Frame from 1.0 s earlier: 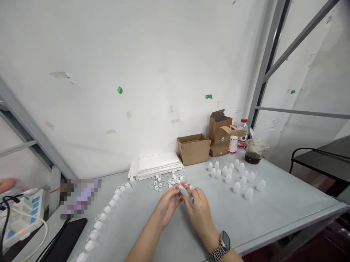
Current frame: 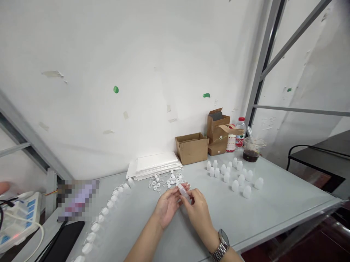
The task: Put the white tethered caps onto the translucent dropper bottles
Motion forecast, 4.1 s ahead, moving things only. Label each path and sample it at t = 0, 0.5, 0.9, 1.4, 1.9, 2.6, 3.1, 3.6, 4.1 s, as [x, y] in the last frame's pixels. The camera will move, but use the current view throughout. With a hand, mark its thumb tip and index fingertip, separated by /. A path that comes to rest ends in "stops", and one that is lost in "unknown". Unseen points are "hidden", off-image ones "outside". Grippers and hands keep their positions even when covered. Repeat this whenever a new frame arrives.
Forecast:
white tethered cap: [180, 186] [178, 186] [180, 186] [178, 187] [180, 186] [178, 188] [157, 185] hidden hidden
white tethered cap: hidden hidden hidden hidden hidden hidden hidden [156, 183] [174, 181]
left hand: [178, 189]/[185, 184] [179, 188]/[186, 184] [178, 188]/[186, 183] [178, 185]/[183, 184] [181, 185]/[187, 184] [177, 185]/[182, 182] [159, 179]/[155, 179] [157, 184]/[158, 183] [173, 183]/[172, 179]
right hand: [183, 194]/[185, 199] [180, 193]/[181, 198] [182, 191]/[184, 204] [183, 193]/[182, 205] [186, 189]/[188, 203] [179, 196]/[178, 200] [184, 191]/[182, 196] [182, 193]/[180, 197] [184, 193]/[185, 192]

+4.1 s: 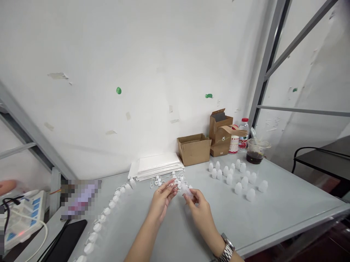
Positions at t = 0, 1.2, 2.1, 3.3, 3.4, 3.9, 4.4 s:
translucent dropper bottle: [185, 189] [185, 198] [185, 196] [180, 193] [180, 193] [182, 192] [186, 195]
white tethered cap: [176, 182] [179, 190] [179, 190] [175, 187] [175, 187] [177, 186] [181, 188]
left hand: [175, 185]/[174, 180] [179, 189]/[177, 186] [179, 188]/[178, 187] [177, 187]/[176, 181] [177, 187]/[176, 181] [177, 187]/[174, 181] [184, 194]/[185, 187]
right hand: [186, 194]/[187, 193] [188, 201]/[183, 201] [186, 198]/[184, 197] [183, 195]/[182, 194] [183, 195]/[182, 198] [185, 193]/[184, 202] [190, 189]/[190, 206]

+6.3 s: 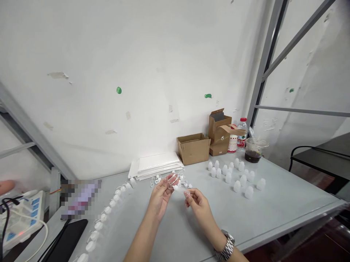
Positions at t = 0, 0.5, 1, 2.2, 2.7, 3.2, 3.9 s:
translucent dropper bottle: [182, 190] [182, 189] [182, 191] hidden hidden [135, 185] [135, 185]
white tethered cap: [176, 187] [176, 186] [176, 188] hidden hidden [132, 180] [132, 180]
left hand: [169, 178]/[172, 175] [170, 178]/[174, 175] [172, 181]/[174, 178] [168, 193]/[168, 178] [162, 191]/[158, 175] [145, 191]/[140, 180] [165, 185]/[164, 182]

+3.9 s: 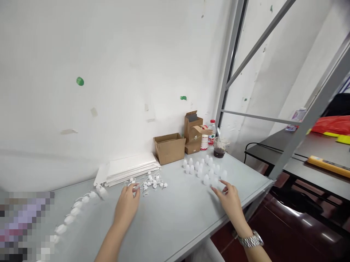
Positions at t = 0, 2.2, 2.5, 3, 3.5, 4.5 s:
translucent dropper bottle: [215, 183] [154, 187] [156, 187] [154, 184] [153, 186] [154, 188]
left hand: [138, 187]/[139, 185] [139, 179]/[144, 175] [140, 180]/[146, 177] [141, 179]/[147, 177] [143, 178]/[150, 178] unknown
right hand: [214, 186]/[220, 181] [149, 191]/[151, 186] [151, 192]/[151, 188] [151, 189]/[151, 186] [148, 189]/[149, 191] [148, 185]/[149, 195]

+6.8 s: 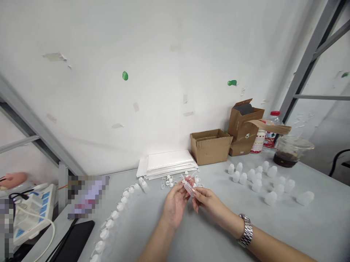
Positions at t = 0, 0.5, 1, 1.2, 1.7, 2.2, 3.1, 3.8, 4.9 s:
left hand: [183, 184]/[188, 178] [183, 185]/[189, 178] [186, 182]/[189, 175] [190, 185]/[188, 178] [189, 187]/[191, 177] [187, 187]/[192, 177] [187, 187]/[194, 178] [185, 186]/[193, 180] [189, 184]/[195, 184]
right hand: [192, 190]/[192, 200] [195, 191]/[191, 197] [195, 189]/[192, 195] [191, 193]/[190, 194] [190, 196]/[190, 195] [192, 196]/[192, 196] [190, 197]/[191, 199] stops

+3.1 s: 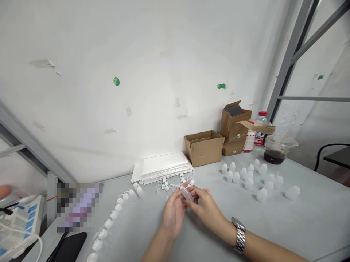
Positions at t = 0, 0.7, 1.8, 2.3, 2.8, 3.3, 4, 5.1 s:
translucent dropper bottle: [188, 195] [186, 193] [187, 195] [193, 179] [191, 184] [184, 199] [184, 194] [186, 194]
white tethered cap: [180, 188] [181, 186] [180, 187] [164, 189] hidden hidden hidden hidden
white tethered cap: hidden hidden hidden hidden [166, 188] [178, 186] stops
left hand: [181, 189]/[188, 181] [180, 189]/[188, 182] [184, 187]/[190, 186] [165, 181]/[163, 179] [165, 189]/[167, 186] [178, 184]/[180, 181] [179, 187]/[179, 187] [180, 186]/[181, 184]
right hand: [185, 199]/[186, 201] [184, 199]/[187, 204] [183, 197]/[188, 204] [191, 182]/[191, 189] [190, 184]/[189, 191] [187, 198]/[179, 207] [185, 197]/[187, 202] [188, 187]/[185, 205]

